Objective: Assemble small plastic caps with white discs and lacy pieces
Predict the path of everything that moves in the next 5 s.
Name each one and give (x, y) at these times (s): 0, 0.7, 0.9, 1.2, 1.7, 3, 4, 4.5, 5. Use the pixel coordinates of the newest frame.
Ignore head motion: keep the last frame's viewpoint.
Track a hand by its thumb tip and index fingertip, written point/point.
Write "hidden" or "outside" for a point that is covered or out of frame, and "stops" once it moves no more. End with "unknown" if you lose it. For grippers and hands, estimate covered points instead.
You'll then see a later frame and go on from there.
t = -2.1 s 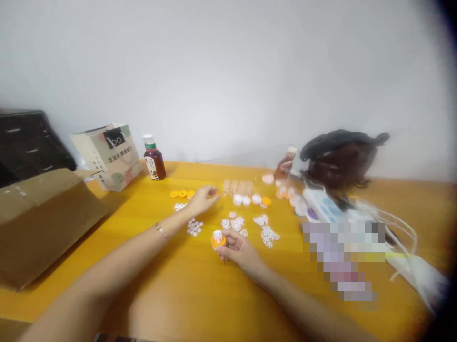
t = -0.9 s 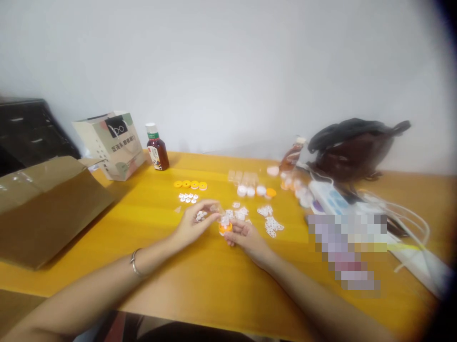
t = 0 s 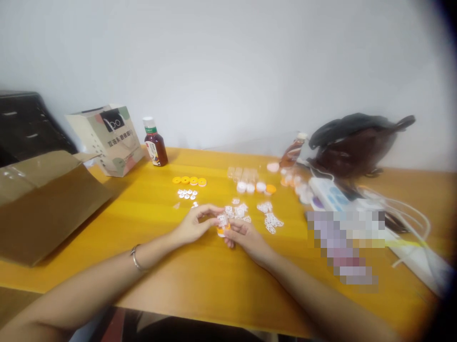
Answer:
left hand: (220, 220)/(224, 212) (218, 218)/(227, 210) (220, 219)/(227, 210) (220, 220)/(227, 209) (219, 219)/(230, 213) (220, 222)/(225, 204) (218, 217)/(225, 205) (220, 218)/(225, 208) (222, 224)/(229, 221)

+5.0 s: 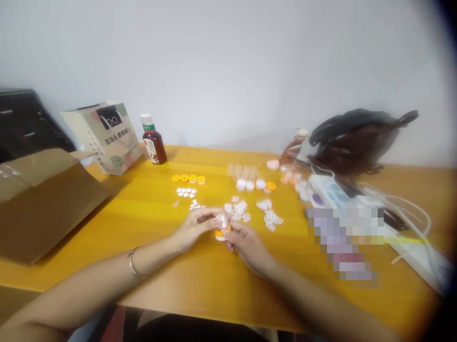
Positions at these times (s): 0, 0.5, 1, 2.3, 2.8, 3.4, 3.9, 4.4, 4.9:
orange and white cap assembly: (221, 233) (227, 223) (228, 227) (230, 225) (229, 225) (225, 219) (230, 225) (226, 217) (224, 216)
clear plastic cover: (222, 221) (222, 213) (222, 217) (223, 217) (225, 216) (219, 210) (226, 215) (218, 208) (218, 208)
left hand: (222, 222)/(229, 219) (224, 225)/(227, 225) (226, 225)/(228, 226) (230, 226)/(229, 226) (231, 228)/(232, 222) (223, 220)/(222, 225) (231, 226)/(229, 226) (223, 218)/(223, 219) (223, 217)/(225, 217)
right hand: (224, 232)/(222, 237) (230, 225)/(223, 233) (235, 217)/(225, 226) (239, 216)/(222, 227) (230, 214)/(231, 236) (232, 217)/(217, 228) (234, 216)/(223, 219) (227, 219)/(221, 215) (227, 219)/(223, 210)

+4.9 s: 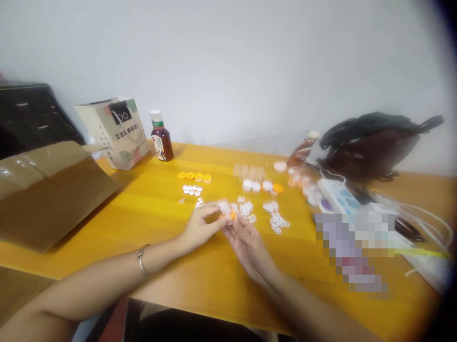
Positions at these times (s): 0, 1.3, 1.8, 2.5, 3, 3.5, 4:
left hand: (230, 217)/(232, 217) (234, 279)/(252, 252) (234, 286)/(252, 263) (234, 275)/(244, 265) (183, 182)/(187, 181) (192, 184)/(191, 185) (223, 230)/(221, 229)

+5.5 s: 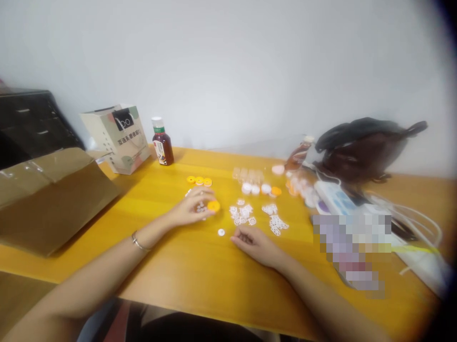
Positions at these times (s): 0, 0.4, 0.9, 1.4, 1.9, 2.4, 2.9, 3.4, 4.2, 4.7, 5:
orange plastic disc: (213, 206) (222, 230) stops
tiny translucent pin: hidden hidden hidden hidden (186, 199) (213, 208) (221, 219) (225, 221) (223, 222) stops
left hand: (209, 210)/(212, 200) (219, 240)/(227, 228) (217, 227)/(224, 215) (183, 201)/(182, 205) (185, 203)/(185, 205) (212, 207)/(209, 207) (222, 220)/(220, 220) (221, 224)/(225, 220) (220, 225)/(221, 225) (220, 226)/(223, 225) (216, 230)/(222, 226)
right hand: (232, 238)/(239, 245) (232, 238)/(238, 245) (229, 238)/(235, 244) (230, 238)/(235, 245) (229, 238)/(235, 245) (228, 234)/(232, 241) (221, 222)/(223, 224) (225, 221)/(226, 225) (223, 232)/(224, 225) stops

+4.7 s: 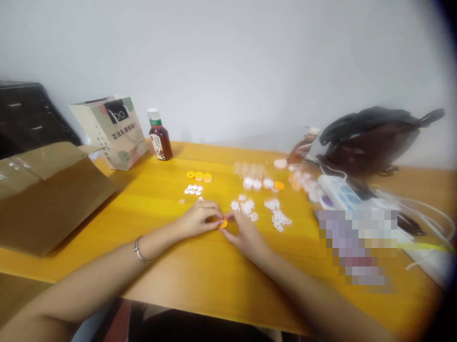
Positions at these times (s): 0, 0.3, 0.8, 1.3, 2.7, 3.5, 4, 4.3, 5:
small white gear piece: hidden hidden hidden hidden (202, 203) (219, 222) stops
left hand: (221, 222)/(224, 221) (217, 227)/(223, 222) (216, 230)/(225, 226) (217, 230)/(225, 228) (203, 202)/(206, 203) (218, 221)/(222, 222) (218, 224)/(223, 225) (219, 223)/(222, 225) (216, 221)/(225, 223)

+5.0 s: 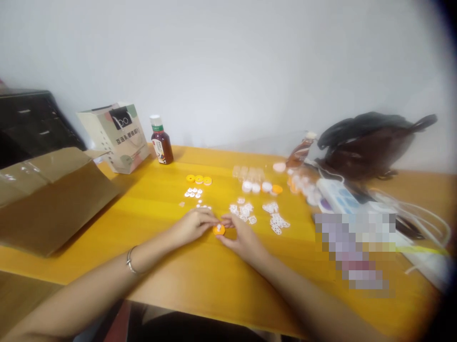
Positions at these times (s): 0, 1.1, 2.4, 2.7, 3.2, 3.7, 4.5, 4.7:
small white gear piece: hidden (201, 212) (219, 229) (219, 229) (219, 229) (219, 229) (218, 231) (218, 232)
left hand: (215, 224)/(224, 226) (201, 216)/(204, 215) (215, 232)/(216, 233) (216, 233)/(218, 234) (214, 221)/(217, 221) (217, 224)/(218, 221) (252, 183)/(251, 181) (256, 182)/(255, 180)

